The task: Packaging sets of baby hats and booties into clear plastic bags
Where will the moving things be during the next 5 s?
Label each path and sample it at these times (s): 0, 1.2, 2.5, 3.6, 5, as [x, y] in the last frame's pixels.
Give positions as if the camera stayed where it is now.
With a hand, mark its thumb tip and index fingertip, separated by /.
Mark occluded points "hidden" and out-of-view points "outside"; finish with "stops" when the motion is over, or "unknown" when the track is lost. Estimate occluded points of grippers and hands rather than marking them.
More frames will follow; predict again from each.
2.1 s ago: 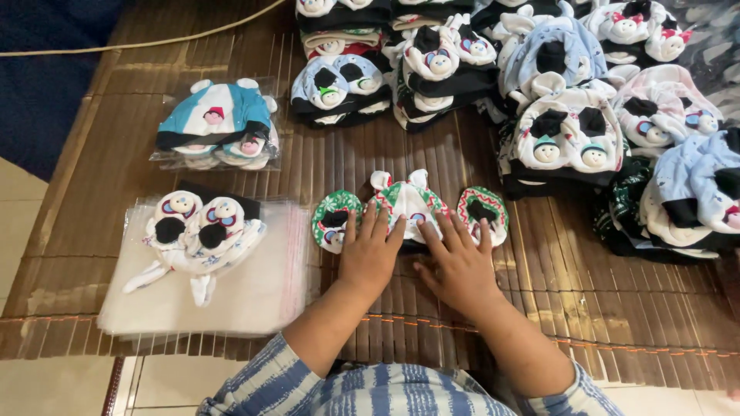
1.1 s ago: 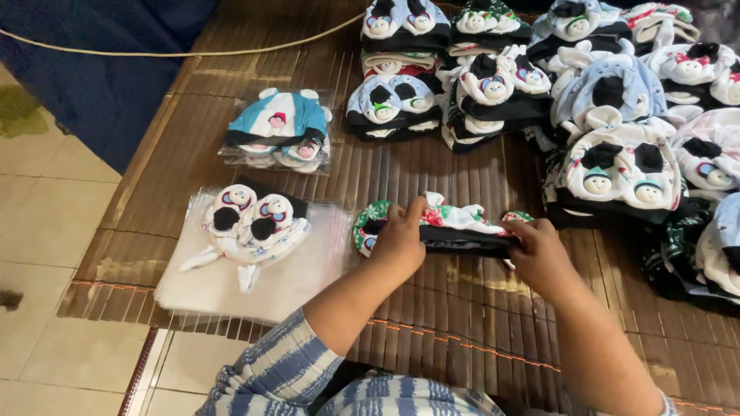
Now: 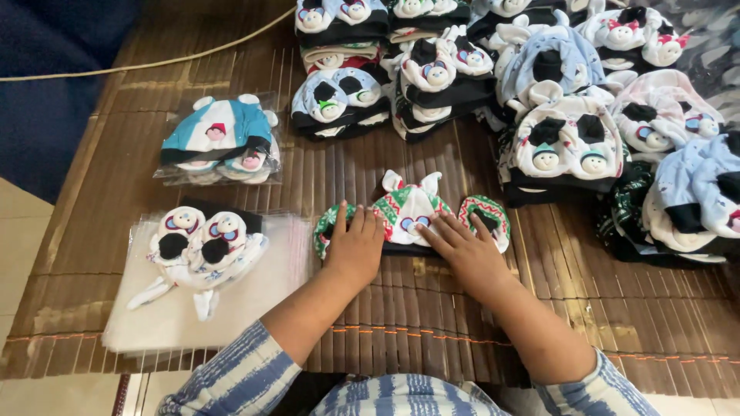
red, green and white baby hat with ears: [408, 220] [427, 221] [416, 219] [416, 219] [418, 211]
left hand: [375, 244]/[378, 217] [423, 188]/[414, 189] [408, 237]/[403, 198] [418, 241]/[430, 222] [418, 233]/[415, 231]
right hand: [445, 252]/[419, 225] [404, 261]/[400, 253] [409, 238]/[417, 202] [498, 240]/[492, 213] [427, 257]/[422, 244]

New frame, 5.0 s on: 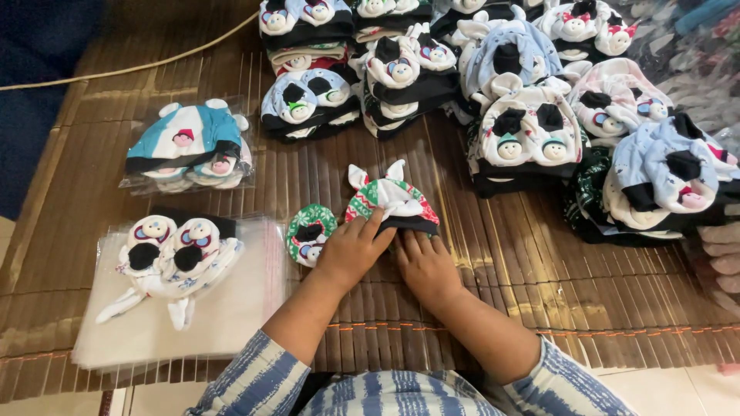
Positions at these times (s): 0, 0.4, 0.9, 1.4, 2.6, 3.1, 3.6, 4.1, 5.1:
red, green and white baby hat with ears: [391, 206] [396, 207] [396, 210] [395, 210] [402, 215] [398, 211] [389, 211] [392, 209] [404, 204]
green snowflake patterned bootie: [311, 235] [311, 235] [311, 235] [311, 235] [309, 234] [436, 180] [423, 210] [422, 212] [387, 242]
left hand: [392, 228]/[388, 226] [391, 235]/[388, 235] [385, 245]/[399, 228] [380, 236]/[385, 229] [391, 246]/[395, 226] [376, 240]/[385, 218] [372, 238]/[379, 221] [372, 235]/[374, 227] [376, 220]/[374, 210]
right hand: [402, 251]/[397, 238] [415, 251]/[410, 237] [427, 257]/[429, 240] [438, 243]/[440, 240] [309, 259]/[301, 228] [443, 200]/[438, 171] [414, 238]/[406, 208] [424, 242]/[412, 209] [384, 264]/[377, 237]

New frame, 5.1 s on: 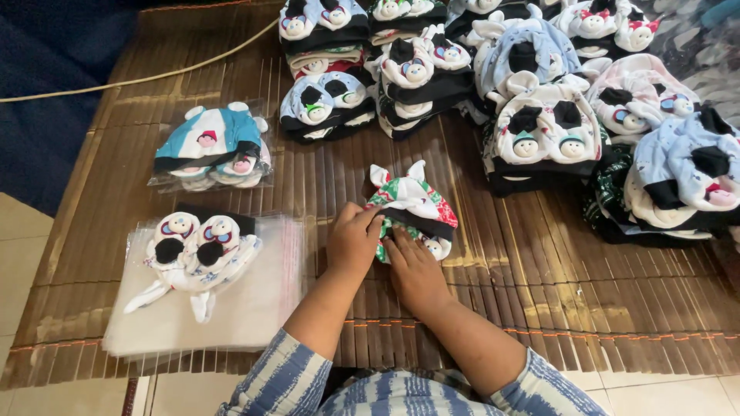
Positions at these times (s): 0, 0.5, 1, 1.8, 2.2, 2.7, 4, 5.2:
left hand: [383, 219]/[380, 209] [372, 234]/[375, 226] [369, 239]/[375, 229] [369, 246]/[374, 233] [371, 242]/[377, 235] [369, 240]/[373, 235] [368, 242]/[371, 231] [399, 221]/[391, 183]
right hand: [391, 263]/[383, 235] [391, 253]/[391, 232] [387, 264]/[383, 239] [390, 268]/[385, 246] [444, 240]/[443, 226] [446, 237]/[443, 230] [458, 246]/[457, 235] [402, 211]/[397, 182]

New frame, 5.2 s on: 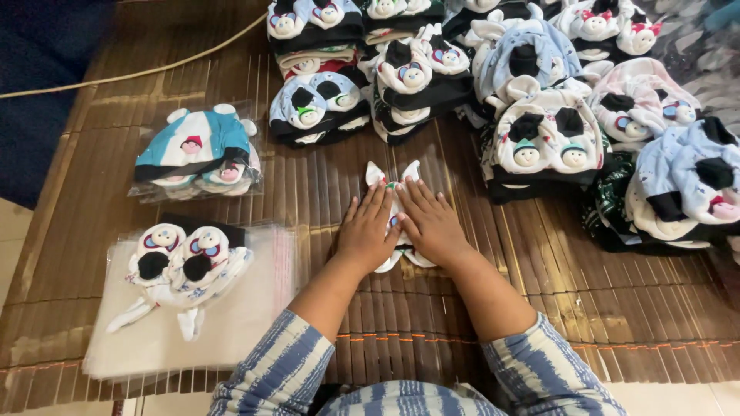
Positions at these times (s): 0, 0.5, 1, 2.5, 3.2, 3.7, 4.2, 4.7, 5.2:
clear plastic bag: hidden hidden hidden hidden [205, 311] [198, 310] [245, 305] [396, 223] [328, 233]
left hand: [397, 228]/[389, 189] [397, 224]/[392, 191] [395, 222]/[385, 190] [255, 261]/[246, 234] [225, 267]/[220, 236] [223, 271]/[223, 239] [224, 270]/[223, 238] [251, 266]/[245, 222] [346, 275]/[342, 239]
right hand: [401, 218]/[395, 188] [403, 225]/[396, 196] [415, 219]/[409, 198] [321, 313]/[306, 294] [274, 332]/[268, 327] [291, 326]/[276, 319] [315, 312]/[318, 304] [434, 245]/[425, 237] [368, 307]/[359, 283]

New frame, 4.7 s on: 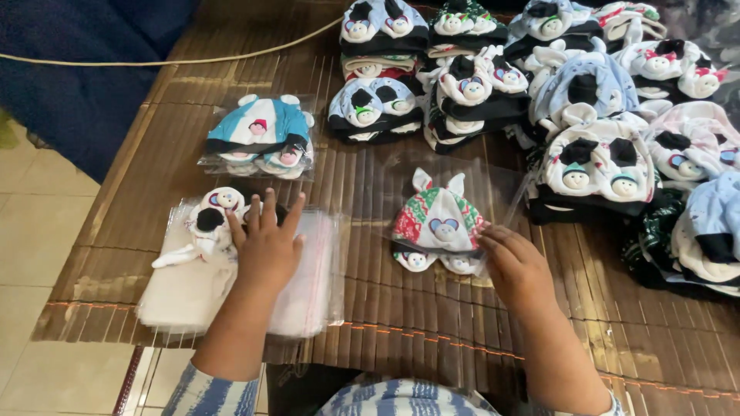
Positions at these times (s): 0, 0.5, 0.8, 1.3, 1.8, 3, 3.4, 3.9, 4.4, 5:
red, green and white baby hat with ears: [441, 222] [441, 222] [443, 219] [449, 224] [476, 227] [474, 224] [470, 223] [476, 208] stops
green and red patterned bootie: [461, 263] [461, 263] [461, 263] [461, 263] [495, 271] [487, 272] [483, 268] hidden hidden hidden
green snowflake patterned bootie: [415, 260] [415, 260] [415, 260] [415, 260] [451, 267] [457, 269] [462, 268] hidden hidden hidden
clear plastic bag: [453, 215] [384, 217] [362, 231] [348, 232] [377, 223] stops
left hand: [299, 241]/[302, 199] [387, 263]/[388, 229] [358, 274]/[365, 246] [346, 268]/[361, 243] [437, 241]/[425, 222] [463, 238]/[442, 203] [464, 238]/[448, 196] [463, 244]/[470, 206] [469, 235]/[472, 211] [469, 237]/[466, 215]
right hand: [483, 245]/[475, 236] [409, 294]/[403, 270] [478, 236]/[500, 223] [475, 242]/[486, 235] [500, 240]/[508, 228] [485, 243]/[508, 228] [491, 244]/[507, 221] [489, 228]/[503, 199] [471, 235]/[497, 200] [473, 236]/[478, 207]

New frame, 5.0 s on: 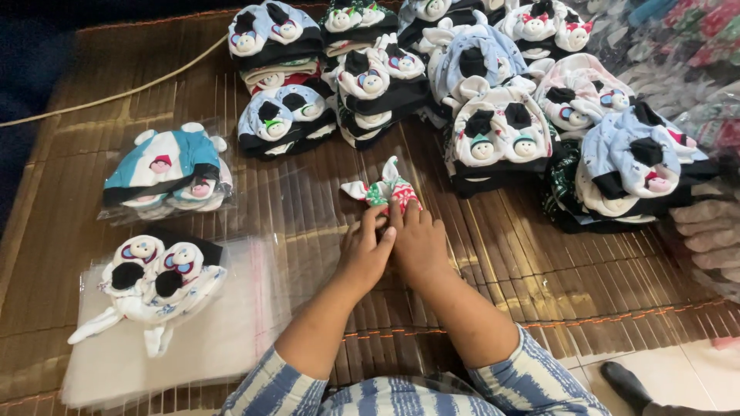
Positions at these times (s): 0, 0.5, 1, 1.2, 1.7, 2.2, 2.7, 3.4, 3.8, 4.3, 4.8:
red, green and white baby hat with ears: [391, 199] [392, 200] [404, 195] [394, 203] [395, 203] [410, 197] [416, 200] [426, 194] [412, 204] [423, 203] [452, 223]
clear plastic bag: [286, 240] [302, 239] [336, 225] [345, 224] [346, 220] [348, 217] [355, 215] [343, 211] [338, 214] [342, 216] [354, 213]
left hand: [390, 229]/[385, 208] [331, 261]/[304, 243] [380, 256]/[354, 224] [387, 253]/[363, 218] [364, 293]/[365, 267] [365, 275]/[367, 265] [368, 263]/[370, 250] [371, 245]/[373, 241] [374, 262]/[372, 260] [363, 266]/[364, 266] [365, 248]/[368, 242]
right hand: [397, 227]/[395, 198] [409, 228]/[407, 196] [418, 237]/[420, 190] [409, 235]/[400, 202] [408, 233]/[402, 203] [423, 233]/[419, 196] [430, 231]/[426, 197] [439, 227]/[435, 193] [431, 237]/[419, 205] [442, 237]/[433, 203] [471, 257]/[480, 213]

